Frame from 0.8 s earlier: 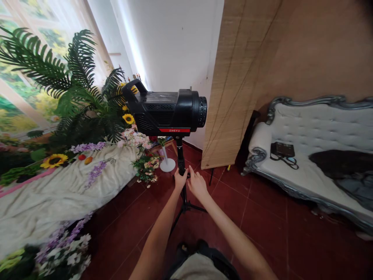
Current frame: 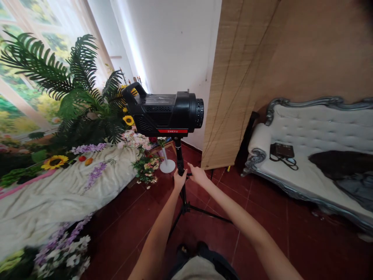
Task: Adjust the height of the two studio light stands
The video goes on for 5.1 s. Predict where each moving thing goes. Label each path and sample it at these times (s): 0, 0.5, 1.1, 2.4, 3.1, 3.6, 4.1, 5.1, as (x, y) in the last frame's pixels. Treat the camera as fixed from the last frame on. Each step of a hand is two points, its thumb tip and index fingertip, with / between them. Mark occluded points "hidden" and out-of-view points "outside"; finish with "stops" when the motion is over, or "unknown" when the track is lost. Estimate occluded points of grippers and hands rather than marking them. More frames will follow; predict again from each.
left hand: (187, 170)/(185, 171) (189, 169)/(186, 171) (183, 211)/(182, 210) unknown

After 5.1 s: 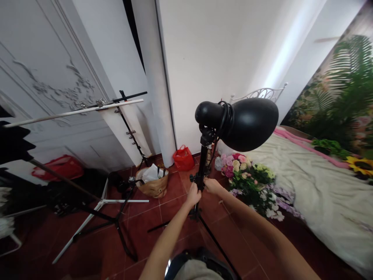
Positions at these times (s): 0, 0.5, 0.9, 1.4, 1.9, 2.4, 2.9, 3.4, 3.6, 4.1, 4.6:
black dome lamp on tripod stand: (202, 163) (202, 162) (202, 165) (202, 166) (203, 164) (203, 154) (206, 131) (207, 126) (206, 130) stops
right hand: (206, 186)/(202, 184) (208, 186)/(202, 183) (210, 208)/(205, 193) (193, 185)/(201, 174) (194, 182)/(199, 174) (194, 175)/(199, 165) (195, 160)/(202, 146) (195, 158)/(200, 147) (194, 160)/(202, 146) (210, 200)/(207, 195) (206, 195)/(203, 187)

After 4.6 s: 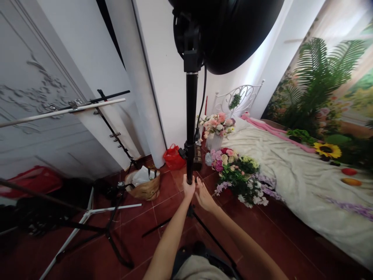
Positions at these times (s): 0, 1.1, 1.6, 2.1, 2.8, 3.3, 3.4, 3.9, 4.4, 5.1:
black dome lamp on tripod stand: (191, 129) (191, 130) (190, 129) (190, 129) (191, 129) (192, 129) (190, 127) (189, 130) (204, 189) hidden

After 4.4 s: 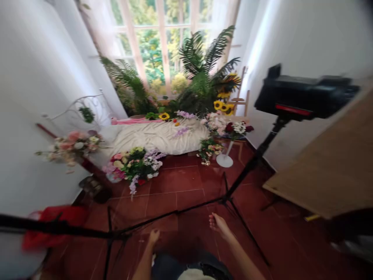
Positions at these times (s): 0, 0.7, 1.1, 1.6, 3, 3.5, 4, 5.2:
black ZHEYU studio light on tripod stand: (276, 128) (276, 128) (276, 128) (277, 130) (276, 128) (276, 129) (279, 129) (294, 108)
right hand: (211, 213)/(210, 217) (262, 187)/(264, 190) (268, 158)/(265, 161) unknown

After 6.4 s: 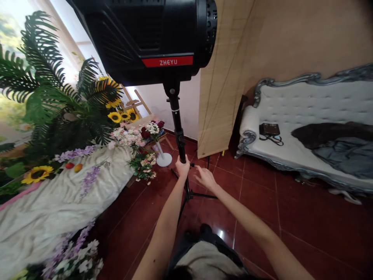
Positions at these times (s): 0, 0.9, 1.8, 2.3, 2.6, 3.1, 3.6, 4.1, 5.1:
left hand: (186, 156)/(186, 159) (186, 156)/(186, 159) (186, 156)/(184, 156) (187, 155)/(184, 155) (189, 174)/(184, 171) outside unknown
right hand: (195, 175)/(194, 167) (192, 161)/(194, 169) (192, 162)/(190, 167) (194, 161)/(193, 168) (194, 162)/(192, 167) (196, 178)/(192, 183) outside unknown

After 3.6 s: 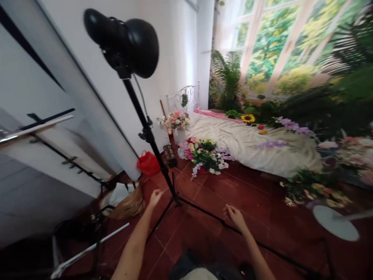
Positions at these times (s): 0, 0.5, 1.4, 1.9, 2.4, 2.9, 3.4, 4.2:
black dome lamp on tripod stand: (143, 121) (148, 123) (141, 129) (143, 129) stops
left hand: (164, 190)/(160, 191) (165, 166)/(158, 162) (163, 159)/(164, 163) stops
right hand: (226, 205)/(224, 211) (179, 173)/(180, 181) unknown

